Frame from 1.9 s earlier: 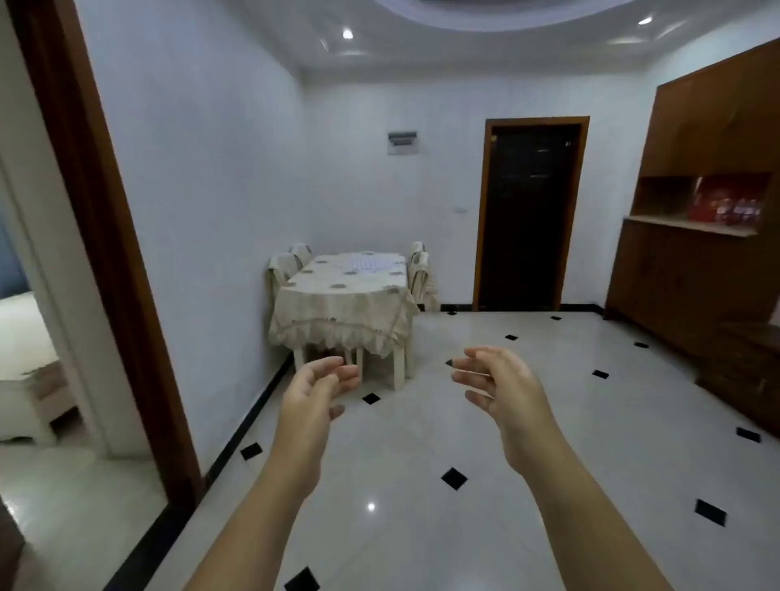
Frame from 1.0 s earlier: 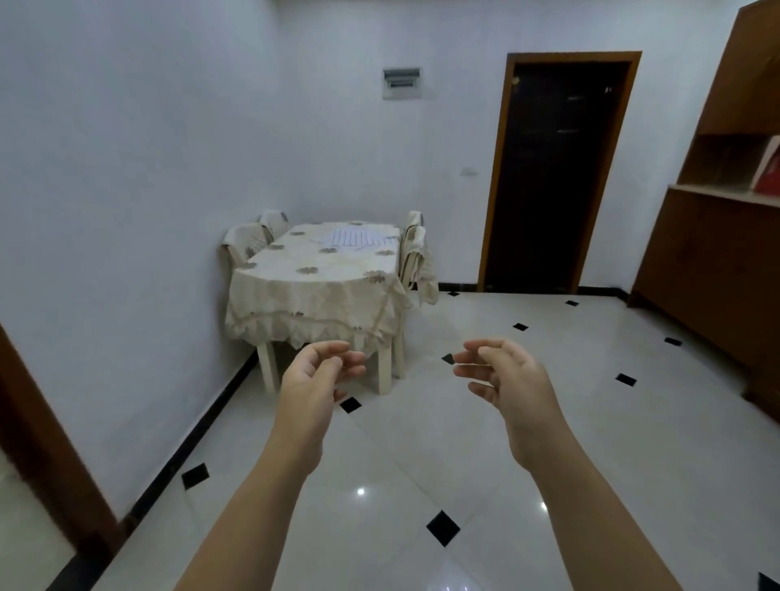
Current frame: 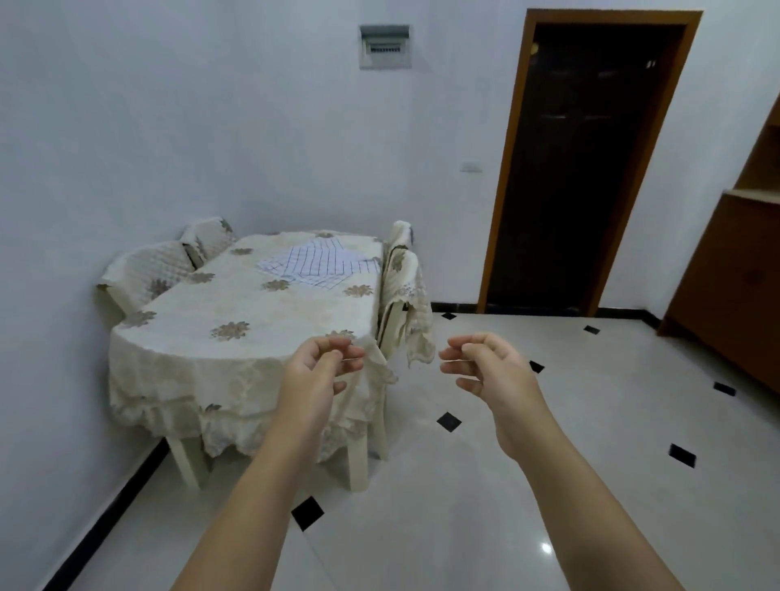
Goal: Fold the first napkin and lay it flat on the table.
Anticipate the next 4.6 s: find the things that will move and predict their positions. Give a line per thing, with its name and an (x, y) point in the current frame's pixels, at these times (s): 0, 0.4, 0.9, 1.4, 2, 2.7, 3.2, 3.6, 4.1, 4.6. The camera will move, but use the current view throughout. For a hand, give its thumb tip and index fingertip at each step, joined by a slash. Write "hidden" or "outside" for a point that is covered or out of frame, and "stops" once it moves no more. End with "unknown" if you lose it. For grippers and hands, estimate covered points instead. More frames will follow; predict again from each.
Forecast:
left hand: (333, 355)/(349, 345) (326, 279)/(335, 270) (281, 238)/(287, 231) (275, 229)/(281, 223) (273, 236)/(277, 233) (284, 259)/(285, 255) (281, 270)/(279, 265) (287, 270)/(284, 266) (290, 267)/(287, 264) (293, 247)/(294, 247)
right hand: (468, 353)/(447, 347) (414, 271)/(402, 267) (346, 232)/(337, 227) (327, 226)/(320, 221) (316, 232)/(311, 229) (310, 249)/(308, 251) (308, 255)/(306, 258) (307, 257)/(305, 260) (307, 259)/(305, 261) (302, 247)/(301, 247)

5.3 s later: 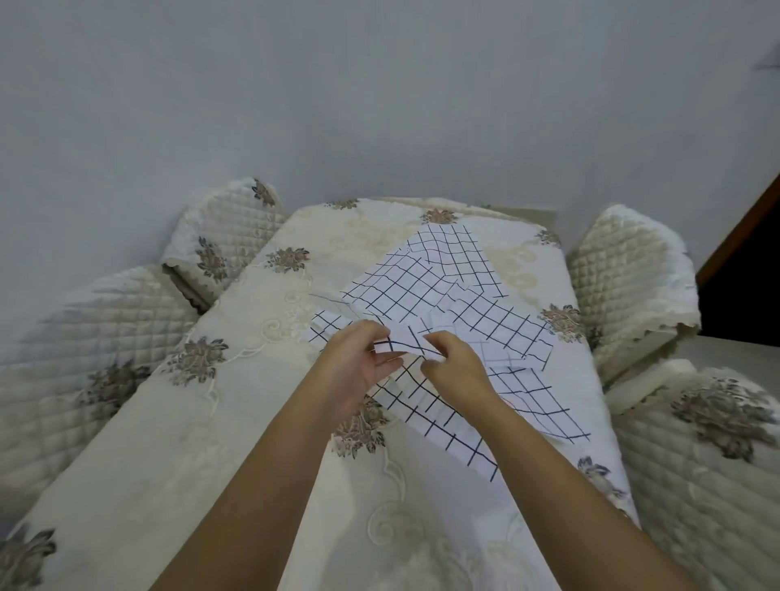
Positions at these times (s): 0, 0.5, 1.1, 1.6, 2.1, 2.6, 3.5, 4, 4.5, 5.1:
white napkin with black grid: (469, 372) (411, 382) (428, 458) (436, 503) (431, 481) (444, 394) (410, 417) (396, 415) (399, 396) (407, 411)
left hand: (390, 330)/(400, 323) (317, 434)/(350, 405) (296, 373)/(292, 356) (298, 401)/(305, 421) (355, 434)/(365, 461) (264, 342)/(284, 335) (229, 307)/(247, 296) (187, 300)/(201, 292) (202, 305)/(210, 298) (208, 322)/(209, 302)
right hand: (423, 358)/(416, 333) (469, 372)/(437, 346) (449, 363)/(419, 357) (496, 370)/(462, 379) (481, 348)/(473, 384) (578, 315)/(571, 286) (600, 296)/(563, 307) (565, 310)/(570, 286) (569, 312)/(567, 286) (564, 323)/(581, 320)

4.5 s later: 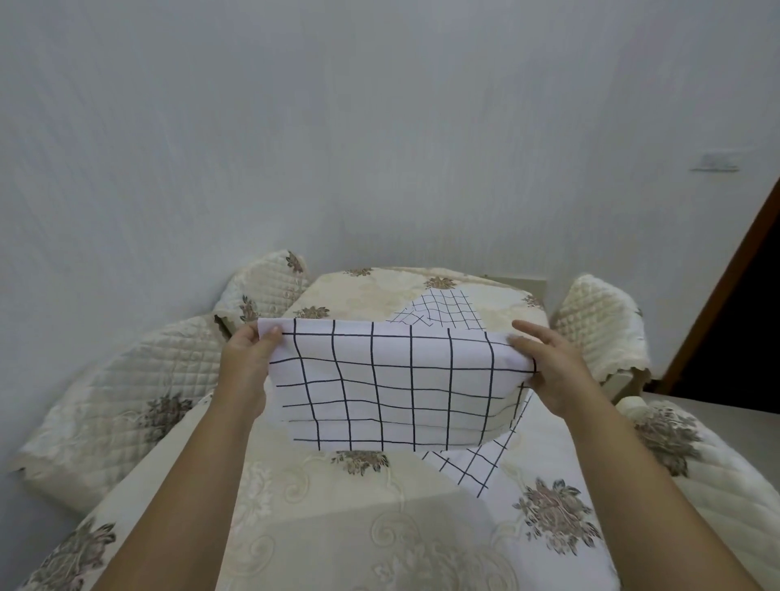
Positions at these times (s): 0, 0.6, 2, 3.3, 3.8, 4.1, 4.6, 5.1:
white napkin with black grid: (396, 388) (402, 398) (328, 557) outside stops
left hand: (276, 326)/(283, 321) (276, 339)/(276, 327) (209, 445)/(208, 450) outside outside outside outside outside
right hand: (506, 335)/(507, 320) (505, 344)/(512, 339) (437, 425)/(439, 432) outside outside/(403, 563) outside outside outside

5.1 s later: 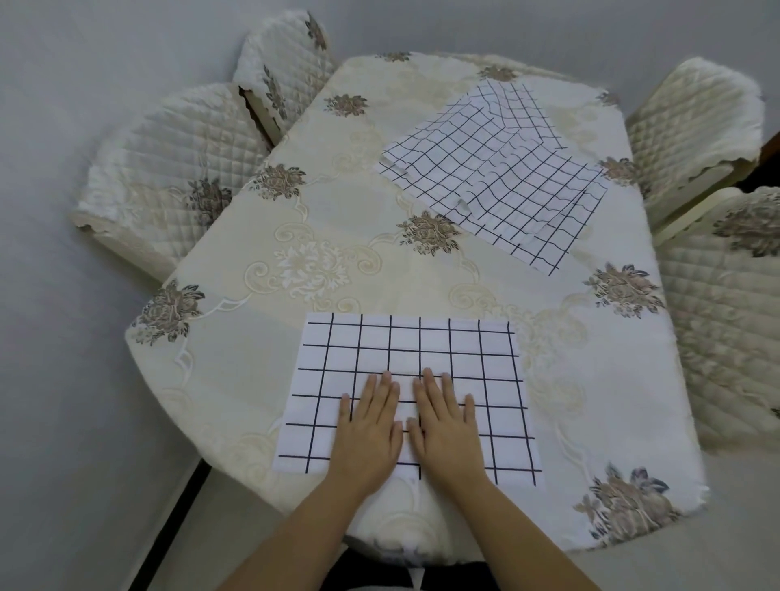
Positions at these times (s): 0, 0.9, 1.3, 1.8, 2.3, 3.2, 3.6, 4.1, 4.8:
white napkin with black grid: (408, 392) (408, 392) (408, 392) (408, 392) (408, 392) (401, 378) (366, 344) (318, 280) (300, 270)
left hand: (393, 408)/(389, 369) (387, 375)/(379, 348) (397, 339)/(392, 309) (361, 344)/(352, 332) (421, 340)/(408, 311) (376, 299)/(373, 299) (315, 283)/(317, 281) (255, 244)/(253, 244) (261, 242)/(265, 225)
right hand: (417, 406)/(423, 381) (449, 375)/(457, 334) (400, 334)/(410, 313) (474, 339)/(485, 309) (464, 347)/(480, 313) (435, 324)/(439, 289) (386, 297)/(394, 262) (312, 268)/(326, 236) (302, 257)/(315, 231)

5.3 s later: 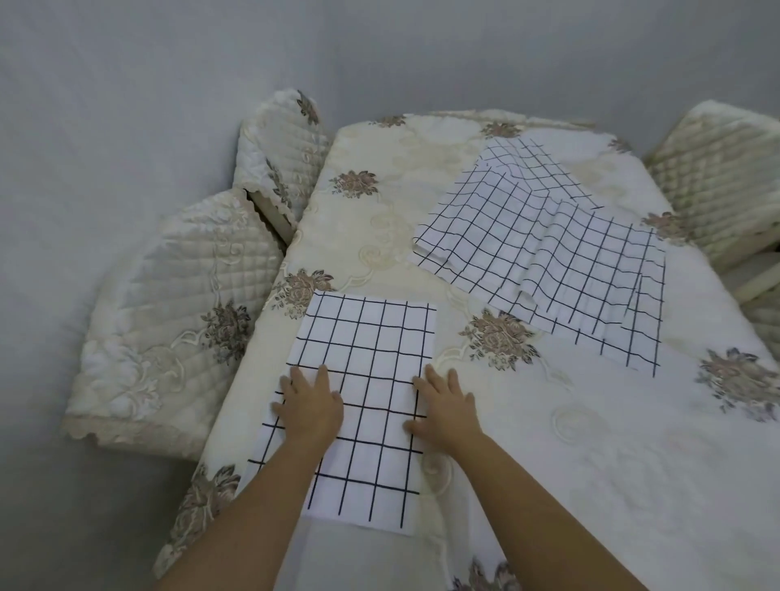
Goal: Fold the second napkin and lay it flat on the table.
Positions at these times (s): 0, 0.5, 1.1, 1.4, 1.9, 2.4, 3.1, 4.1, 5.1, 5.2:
white napkin with black grid: (356, 400) (372, 392) stops
white napkin with black grid: (539, 256) (539, 256) (539, 256) (543, 251) (560, 260) (592, 298) (614, 368) (706, 388) (761, 365) (741, 358)
left hand: (332, 390)/(319, 363) (445, 377)/(444, 356) (541, 299)/(541, 291) (544, 296)/(540, 284) (585, 299)/(583, 281) (592, 336)/(579, 305) (628, 314)/(646, 291) outside outside/(762, 149) (769, 131)/(732, 133)
right hand: (405, 418)/(414, 372) (468, 376)/(472, 344) (571, 331)/(561, 310) (567, 320)/(550, 305) (587, 318)/(569, 299) (647, 354)/(611, 326) (665, 398)/(646, 385) (768, 237)/(771, 258) outside outside

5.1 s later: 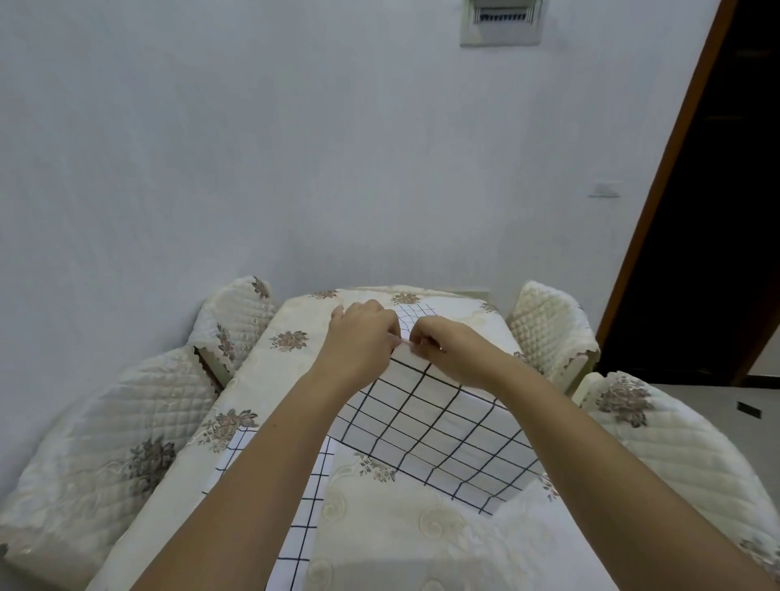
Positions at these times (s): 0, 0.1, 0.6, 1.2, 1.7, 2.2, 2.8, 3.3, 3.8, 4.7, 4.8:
white napkin with black grid: (420, 426) (415, 425) (384, 400) (390, 373) (409, 465) outside outside outside stops
left hand: (395, 326)/(394, 326) (385, 321)/(383, 320) (334, 311)/(320, 313) (301, 300)/(293, 307) (318, 354)/(309, 365) (355, 519)/(353, 522) (355, 531)/(366, 520) (413, 578)/(416, 539) (424, 569)/(413, 536) (443, 569)/(436, 555) (446, 587)/(438, 558)
right hand: (410, 341)/(413, 349) (422, 348)/(426, 353) (474, 357)/(476, 359) (501, 327)/(503, 328) (520, 370)/(517, 370) (555, 521)/(547, 523) (550, 540)/(541, 537) (476, 560)/(470, 550) (464, 555)/(468, 538) (454, 579)/(455, 546) (460, 571)/(464, 554)

